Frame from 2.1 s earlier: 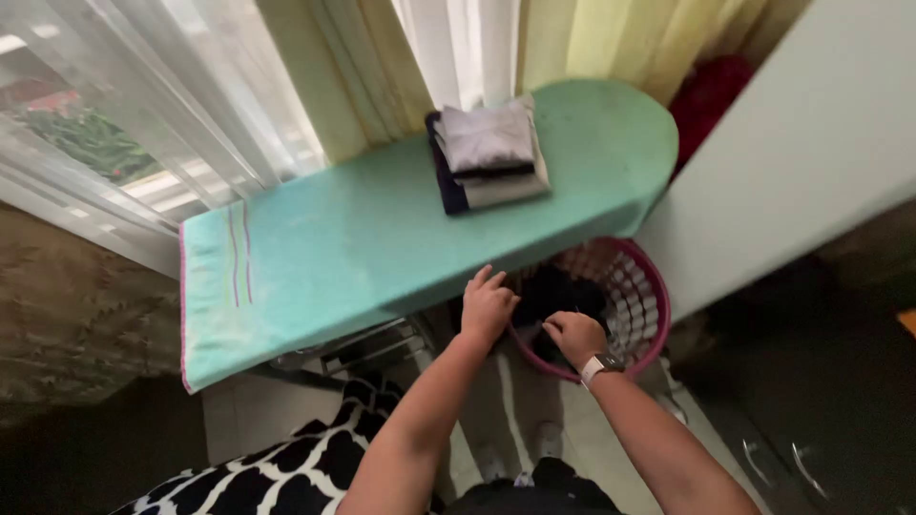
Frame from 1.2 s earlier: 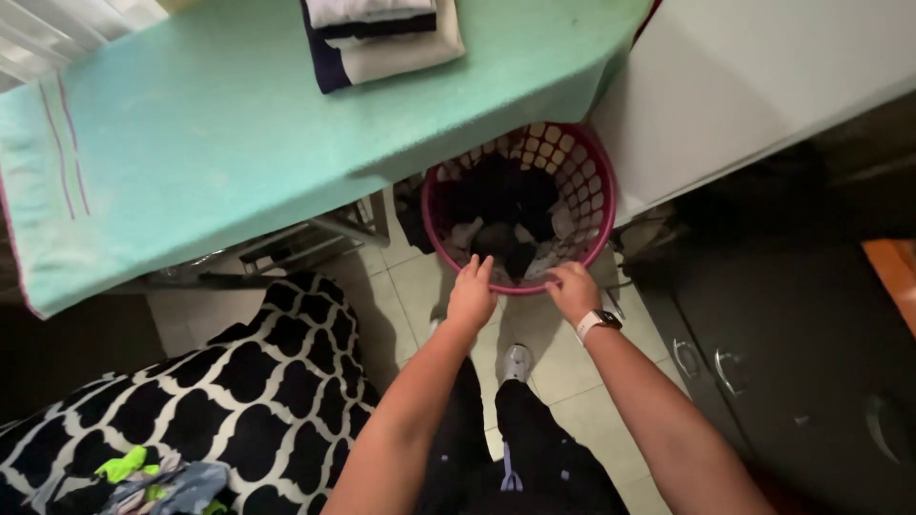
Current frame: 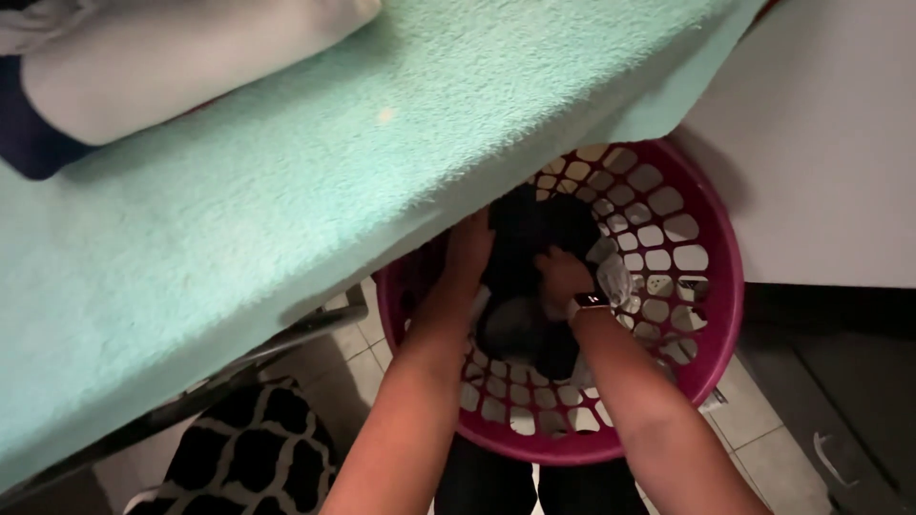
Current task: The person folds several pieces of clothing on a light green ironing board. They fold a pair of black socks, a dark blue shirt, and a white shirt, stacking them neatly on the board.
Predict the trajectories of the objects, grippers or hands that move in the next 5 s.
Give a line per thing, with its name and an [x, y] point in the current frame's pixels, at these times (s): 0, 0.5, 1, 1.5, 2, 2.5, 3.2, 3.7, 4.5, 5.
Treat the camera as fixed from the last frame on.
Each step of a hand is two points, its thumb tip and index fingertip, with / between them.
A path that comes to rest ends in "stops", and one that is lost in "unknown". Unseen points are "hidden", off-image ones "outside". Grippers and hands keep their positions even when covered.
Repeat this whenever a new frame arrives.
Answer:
dark gray striped sock: hidden hidden hidden hidden hidden [129, 254] outside outside outside outside
dark gray striped sock: hidden hidden hidden hidden hidden [182, 225] outside outside outside outside
navy boxer briefs with lettered waistband: hidden hidden [499, 266] [505, 305] [1, 266] [191, 107] [254, 129] stops
left hand: [489, 200]/[477, 193] [464, 227]/[463, 228] [487, 264]/[476, 253] [484, 311]/[500, 272] unknown
right hand: [545, 278]/[535, 260] [535, 213]/[541, 213] [504, 246]/[512, 238] [511, 292]/[501, 272] unknown

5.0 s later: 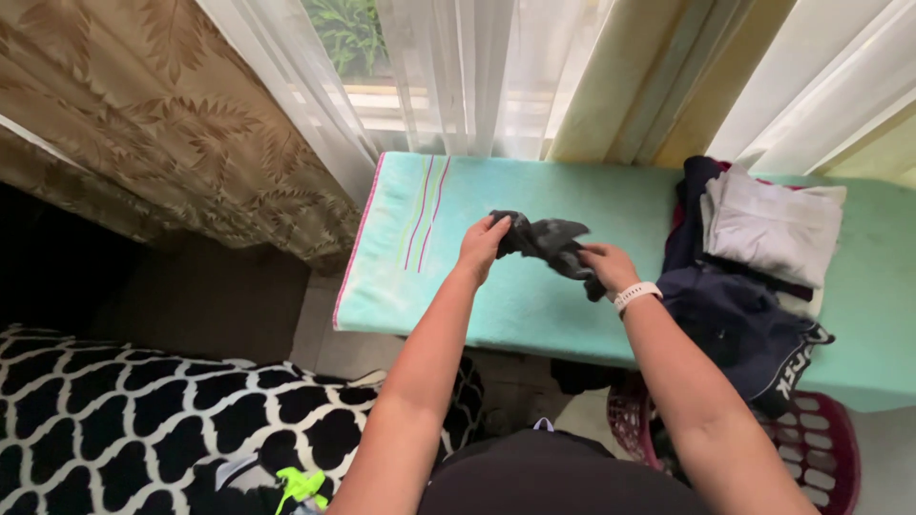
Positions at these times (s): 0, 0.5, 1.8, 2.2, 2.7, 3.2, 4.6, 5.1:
dark gray striped sock: [530, 237] [558, 239] [507, 242] [502, 233] [490, 262] [493, 262] [490, 251] [481, 261]
dark gray striped sock: [565, 252] [604, 261] [583, 225] [583, 225] [583, 225] [583, 225] [591, 229] [529, 221]
left hand: [511, 217]/[512, 219] [554, 213]/[553, 214] [496, 243]/[479, 250] [466, 241]/[456, 213] [456, 263]/[433, 246] [488, 267]/[495, 252] [464, 237]/[457, 221] [501, 193]/[531, 217]
right hand: [575, 252]/[579, 247] [584, 207]/[577, 178] [549, 255]/[573, 253] [551, 237]/[558, 227] [546, 264]/[555, 252] [497, 273]/[493, 265] [596, 244]/[624, 241] [544, 225]/[542, 212]

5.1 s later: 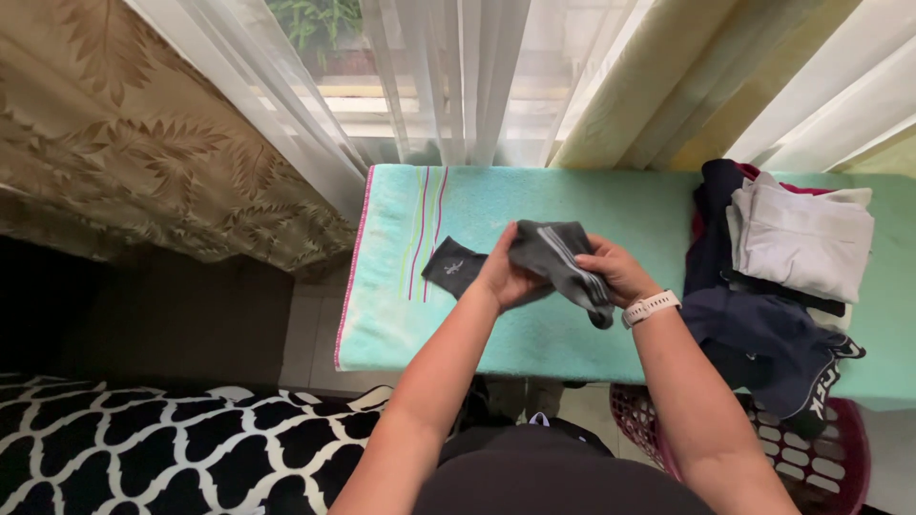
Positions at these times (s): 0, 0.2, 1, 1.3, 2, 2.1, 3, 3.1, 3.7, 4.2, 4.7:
dark gray striped sock: [561, 262] [553, 263] [521, 245] [515, 254] [501, 269] [502, 269] [500, 280] [496, 280] [506, 266] stops
left hand: [520, 221]/[551, 240] [513, 226]/[520, 223] [479, 228]/[473, 221] [463, 247]/[457, 239] [472, 255]/[464, 243] [475, 254]/[469, 243] [437, 268]/[425, 252] [465, 263]/[471, 252] [502, 286]/[489, 254] [484, 273]/[468, 242] [470, 275]/[448, 246]
right hand: [573, 259]/[569, 243] [574, 281]/[565, 269] [592, 252]/[588, 242] [582, 238]/[577, 243] [563, 260]/[565, 246] [561, 275]/[565, 248] [557, 255]/[567, 243] [526, 268]/[525, 256] [512, 283]/[523, 247] [543, 269]/[563, 236] [569, 271]/[587, 242]

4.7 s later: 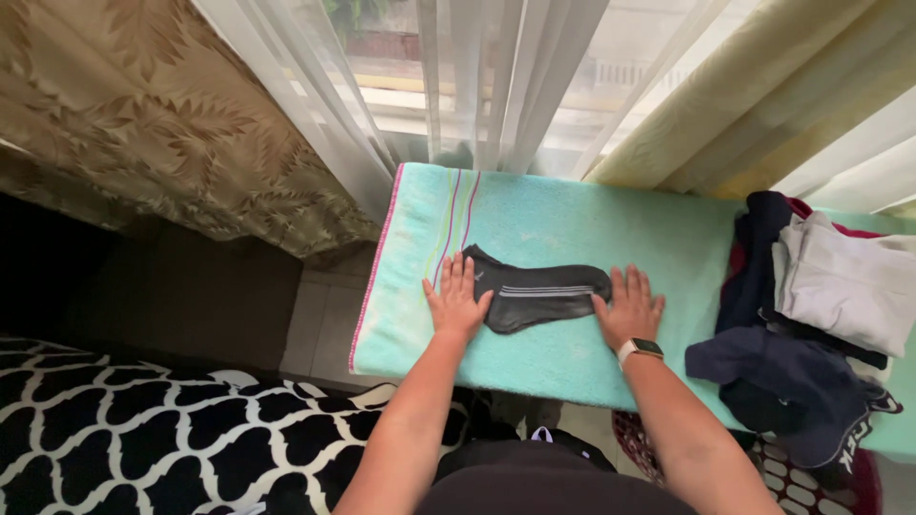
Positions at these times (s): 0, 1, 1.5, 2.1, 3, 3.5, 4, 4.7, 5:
dark gray striped sock: [528, 298] [528, 298] [528, 298] [528, 298] [529, 303] [551, 268] [546, 293] stops
dark gray striped sock: [531, 290] [531, 290] [531, 290] [531, 290] [532, 297] [552, 271] [547, 296] stops
left hand: [492, 293]/[471, 260] [535, 323]/[528, 280] [533, 322]/[526, 281] [496, 311]/[482, 276] [488, 260]/[489, 261] [504, 274]/[502, 273] [531, 295]/[535, 283] [545, 303]/[536, 260] [542, 300]/[532, 258]
right hand: [593, 298]/[615, 269] [531, 307]/[542, 271] [565, 290]/[582, 258] [603, 293]/[614, 270] [577, 289]/[577, 277] [618, 285]/[612, 279] [556, 304]/[555, 281] [554, 301]/[570, 264] [566, 306]/[583, 267]

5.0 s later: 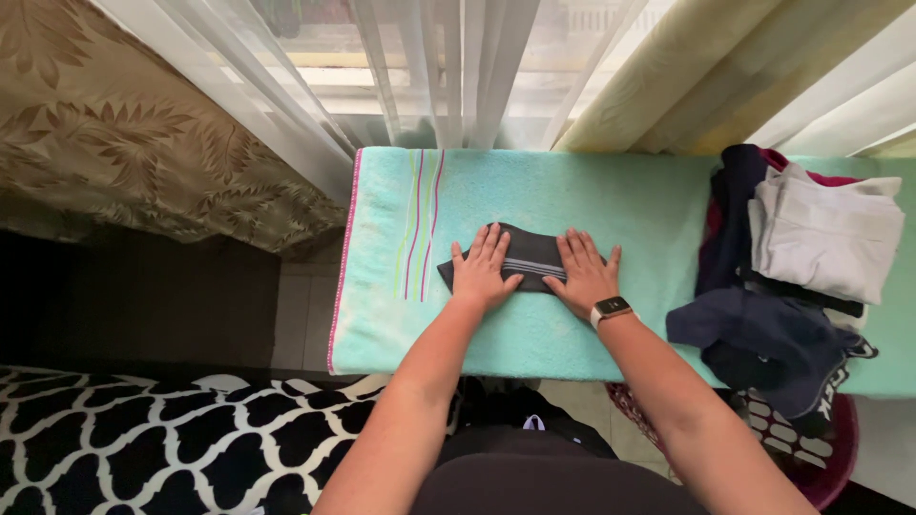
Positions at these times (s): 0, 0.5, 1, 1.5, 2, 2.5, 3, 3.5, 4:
dark gray striped sock: [528, 265] [521, 276] [515, 284] [523, 261] [533, 234] [540, 209] [544, 203] stops
dark gray striped sock: [530, 267] [522, 279] [515, 287] [523, 262] [533, 233] [540, 209] [544, 202] stops
left hand: [521, 277]/[506, 235] [485, 270]/[481, 242] [501, 263]/[495, 253] [591, 261]/[526, 203] [546, 220]/[497, 203] [532, 190]/[528, 192] [532, 181]/[529, 189] stops
right hand: [545, 280]/[560, 238] [534, 274]/[510, 247] [507, 313]/[493, 263] [533, 251]/[526, 242] [540, 246]/[546, 246] [553, 235]/[541, 222] stops

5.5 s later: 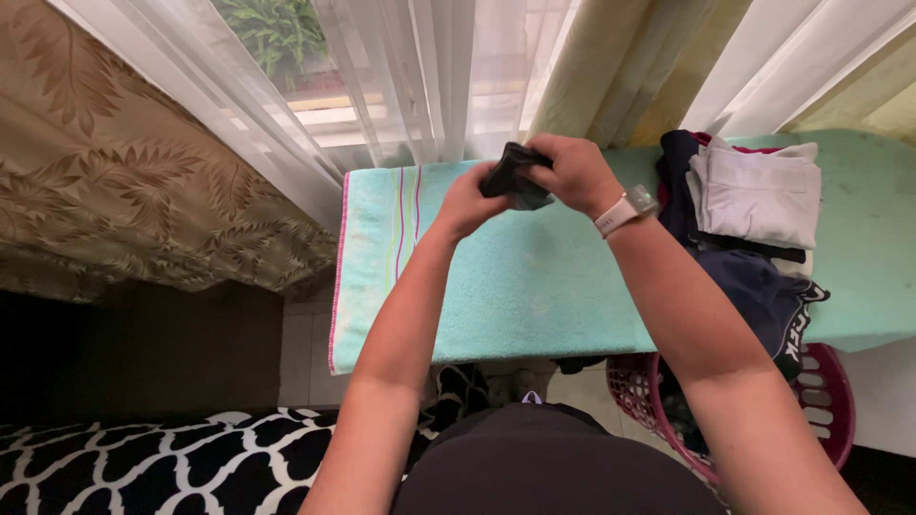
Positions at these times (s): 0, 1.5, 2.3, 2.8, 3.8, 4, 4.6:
dark gray striped sock: [520, 175] [520, 249] [513, 237] stops
dark gray striped sock: [520, 175] [520, 249] [513, 237] stops
left hand: [519, 202]/[512, 172] [511, 284]/[514, 259] [517, 279]/[500, 242] stops
right hand: [520, 170]/[524, 158] [513, 260]/[504, 245] [504, 250]/[500, 219] [504, 250]/[500, 217] [504, 251]/[500, 218] [503, 251]/[501, 219] [527, 266]/[536, 228]

